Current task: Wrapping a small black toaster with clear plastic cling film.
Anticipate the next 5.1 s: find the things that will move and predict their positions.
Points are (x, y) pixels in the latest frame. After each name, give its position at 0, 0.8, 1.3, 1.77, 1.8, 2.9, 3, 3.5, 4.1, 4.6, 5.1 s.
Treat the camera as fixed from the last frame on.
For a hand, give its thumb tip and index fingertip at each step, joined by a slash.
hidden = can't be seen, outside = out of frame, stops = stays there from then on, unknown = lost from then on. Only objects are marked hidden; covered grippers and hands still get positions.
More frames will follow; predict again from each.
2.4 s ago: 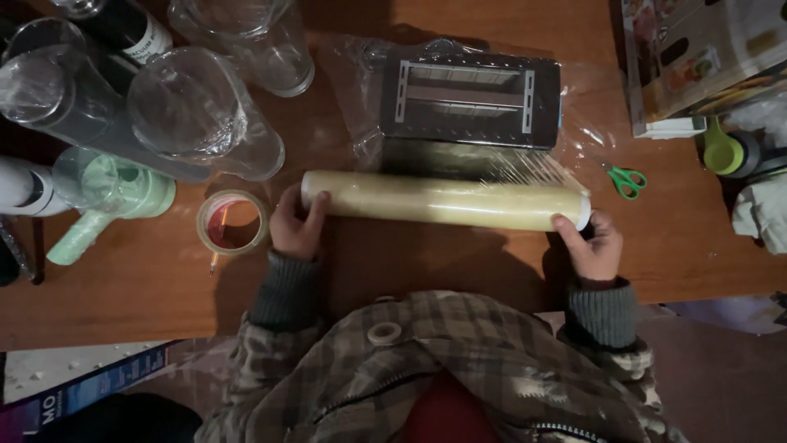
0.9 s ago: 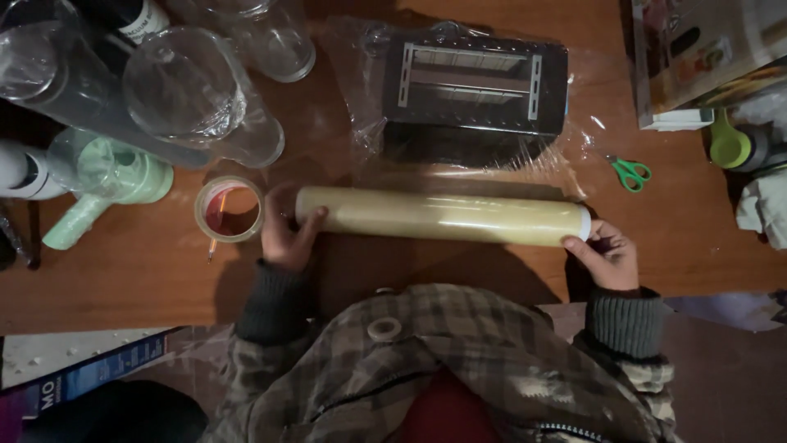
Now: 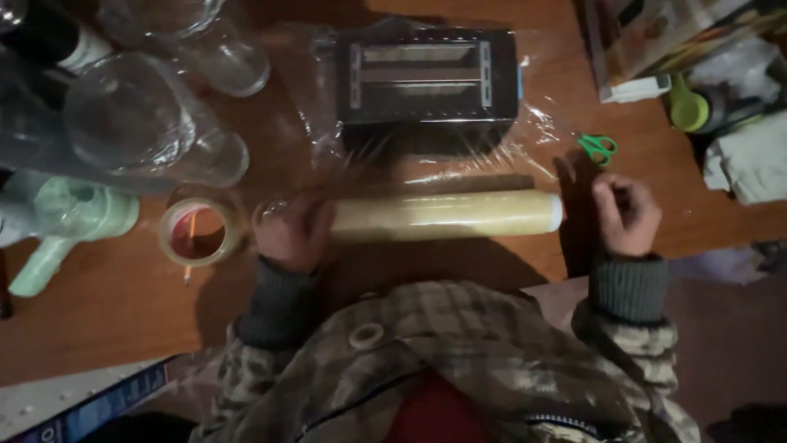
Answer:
green-handled scissors: (592, 144) (590, 149) (587, 204) (575, 197) (575, 197) (556, 197) (553, 196) (548, 196) (624, 207) (552, 207) (535, 203)
left hand: (330, 208)/(323, 195) (335, 213)/(286, 181) (339, 223)/(283, 170) (340, 227)/(281, 164) (340, 227)/(281, 164) (342, 230)/(292, 165) stops
right hand: (597, 192)/(606, 184) (602, 168)/(606, 135) (607, 243)/(596, 196) (598, 220)/(577, 201) (598, 216)/(577, 199) (584, 209)/(554, 196) (579, 209)/(552, 193) (573, 213)/(552, 196) (640, 238)/(642, 215) (571, 233)/(574, 208) (554, 230)/(553, 210)

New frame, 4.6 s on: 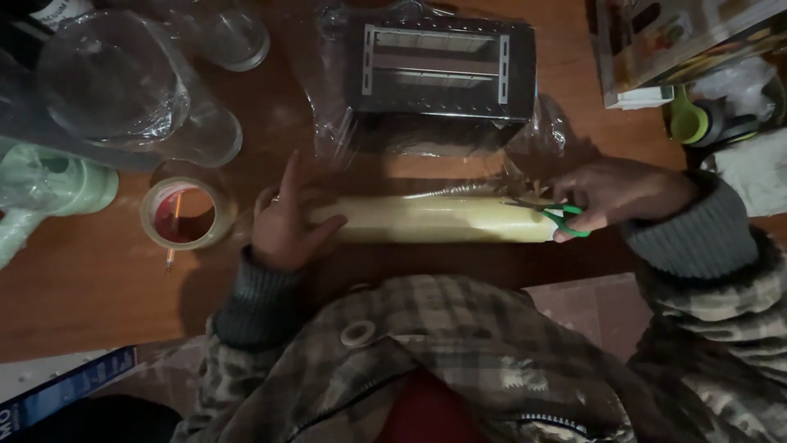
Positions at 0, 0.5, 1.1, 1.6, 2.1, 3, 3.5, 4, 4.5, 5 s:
roll of cling film: (424, 219) (422, 220) (421, 219) (419, 219) (418, 219) (404, 220) (402, 220) (397, 224) (385, 231) (376, 233)
green-handled scissors: (551, 212) (536, 207) (518, 204) (501, 201) (479, 204) (446, 207) (431, 207) (419, 212) (388, 215) (372, 217)
left hand: (340, 224)/(297, 156) (341, 222)/(296, 154) (338, 223)/(295, 156) (340, 223)/(294, 157) (341, 223)/(292, 160) (342, 226)/(292, 161) (348, 227)/(293, 160) (353, 228)/(296, 163) (352, 231)/(297, 164) (353, 239)/(324, 180)
right hand: (567, 239)/(571, 214) (551, 235)/(551, 215) (542, 226)/(526, 196) (521, 226)/(513, 197) (501, 222)/(492, 197) (473, 230)/(454, 200) (460, 230)/(446, 204) (445, 230)/(437, 209) (417, 233)/(413, 212) (396, 232)/(393, 212)

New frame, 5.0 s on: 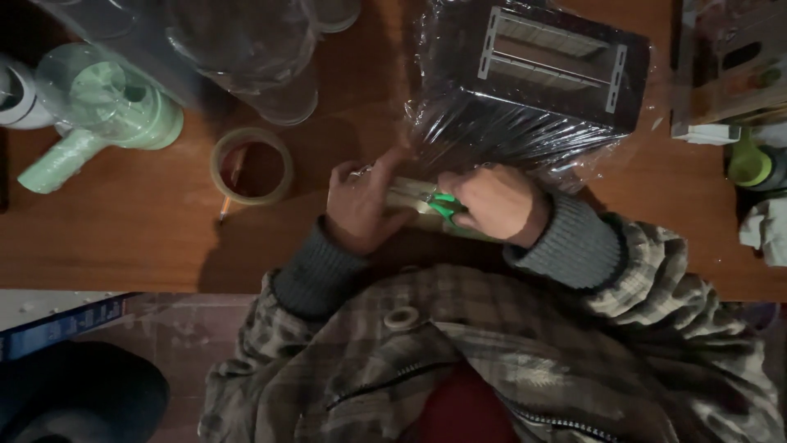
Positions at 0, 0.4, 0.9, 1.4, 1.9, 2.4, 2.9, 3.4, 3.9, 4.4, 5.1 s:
roll of cling film: (440, 219) (441, 219) (455, 219) (454, 222) (435, 222) (432, 221) (502, 220) (518, 211) (545, 250) outside outside
green-handled scissors: (437, 202) (443, 202) (465, 211) (465, 213) (437, 210) (439, 216) (671, 224) (682, 215) (707, 222) stops
left hand: (412, 220)/(401, 155) (409, 218)/(416, 174) (410, 218)/(423, 176) (409, 219)/(425, 178) (404, 221)/(421, 178) (408, 223)/(423, 170) (399, 220)/(416, 171) (396, 213)/(413, 162) (396, 203)/(411, 166) (396, 199)/(419, 163) (395, 203)/(411, 168)
right hand: (458, 222)/(458, 201) (466, 224)/(467, 202) (488, 233)/(481, 197) (496, 236)/(485, 199) (456, 228)/(452, 205) (452, 236)/(453, 208) (632, 248)/(670, 223) (601, 244)/(616, 207) (552, 268)/(561, 239) outside outside

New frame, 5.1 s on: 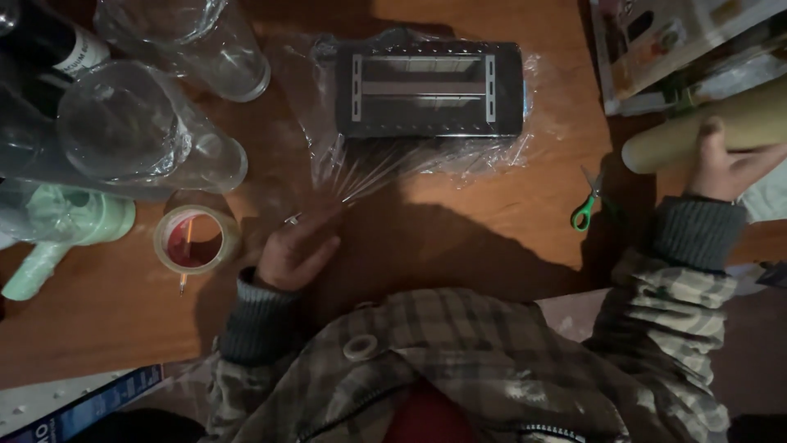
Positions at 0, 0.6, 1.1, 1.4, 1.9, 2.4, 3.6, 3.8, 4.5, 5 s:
roll of cling film: (732, 123) (723, 119) (696, 140) stops
sheet of clear cling film: (408, 162) (409, 163) (411, 166) (413, 167) (417, 171) (423, 178) (433, 173) stops
left hand: (332, 245)/(337, 211) (332, 247)/(340, 214) (334, 248)/(340, 216) (339, 247)/(343, 218) (338, 242)/(345, 219) (339, 232)/(340, 223) (334, 208)/(330, 202) stops
right hand: (716, 117)/(770, 104) (687, 129)/(780, 114) (689, 138)/outside (523, 205)/(537, 173) (513, 171)/(518, 177) (541, 163)/(529, 174) (587, 151)/(554, 156) (589, 153)/(561, 163) (597, 148)/(564, 168) (537, 169)/(537, 164)

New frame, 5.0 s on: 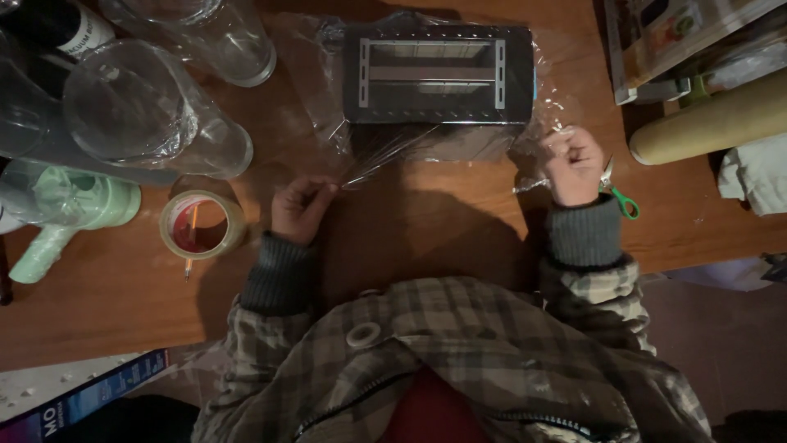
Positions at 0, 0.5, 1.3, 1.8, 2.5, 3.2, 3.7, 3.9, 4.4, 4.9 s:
small black toaster: (437, 82) (437, 82) (437, 82) (437, 82) (437, 82) (437, 82) (437, 82) (437, 82) (433, 65) (439, 61)
sheet of clear cling film: (437, 154) (436, 160) (432, 143) (430, 136) (419, 134) (414, 118) (428, 122) (427, 121) (430, 124) (440, 123)
left hand: (339, 186)/(337, 183) (337, 188)/(338, 183) (334, 161)/(324, 157) (334, 147)/(324, 142) (330, 149)/(321, 134) (419, 153)/(391, 100) (397, 130)/(398, 86) (412, 147)/(394, 88) (405, 143)/(396, 91) (412, 152)/(397, 88)
right hand: (548, 149)/(548, 144) (568, 171)/(554, 169) (521, 157)/(528, 153) (514, 154)/(527, 152) (377, 136)/(397, 70) (390, 113)/(380, 65) (440, 138)/(460, 98) (443, 149)/(462, 100) (453, 133)/(482, 89) (457, 153)/(492, 89)

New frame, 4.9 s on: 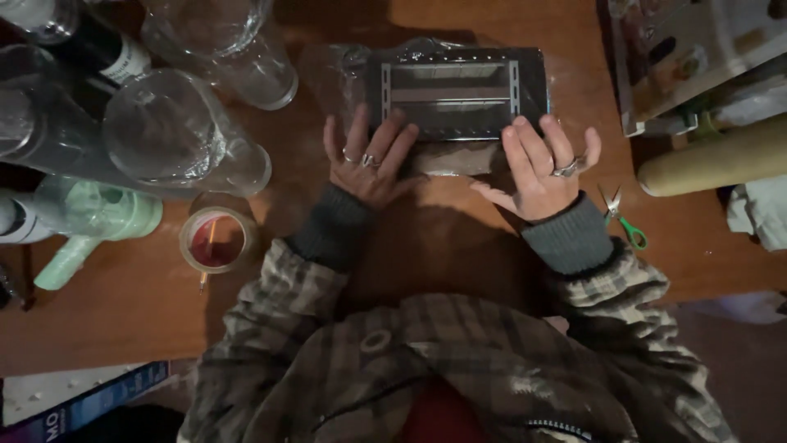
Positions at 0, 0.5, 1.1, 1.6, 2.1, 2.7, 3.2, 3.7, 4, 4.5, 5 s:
small black toaster: (455, 100) (457, 101) (457, 101) (457, 105) (441, 152) (457, 141) (446, 138) stops
sheet of clear cling film: (455, 156) (456, 155) (456, 155) (443, 157) (441, 179) (404, 201) (386, 200) (390, 200) (401, 200) (402, 199) (425, 196)
left hand: (427, 182)/(416, 123) (402, 160)/(409, 134) (419, 174)/(418, 130) (374, 137)/(341, 74) (320, 171)/(299, 125) (362, 213)/(358, 189) (331, 209)/(327, 162) (360, 209)/(366, 204) (374, 209)/(380, 204) (395, 249)/(386, 248) (448, 219)/(425, 122)
right hand: (469, 182)/(503, 126) (481, 162)/(514, 114) (508, 145)/(519, 107) (459, 173)/(465, 122) (477, 206)/(473, 167) (494, 184)/(489, 146) (446, 236)/(429, 186) (439, 240)/(421, 192) (438, 242)/(423, 191) (440, 246)/(423, 193) (448, 241)/(442, 172)

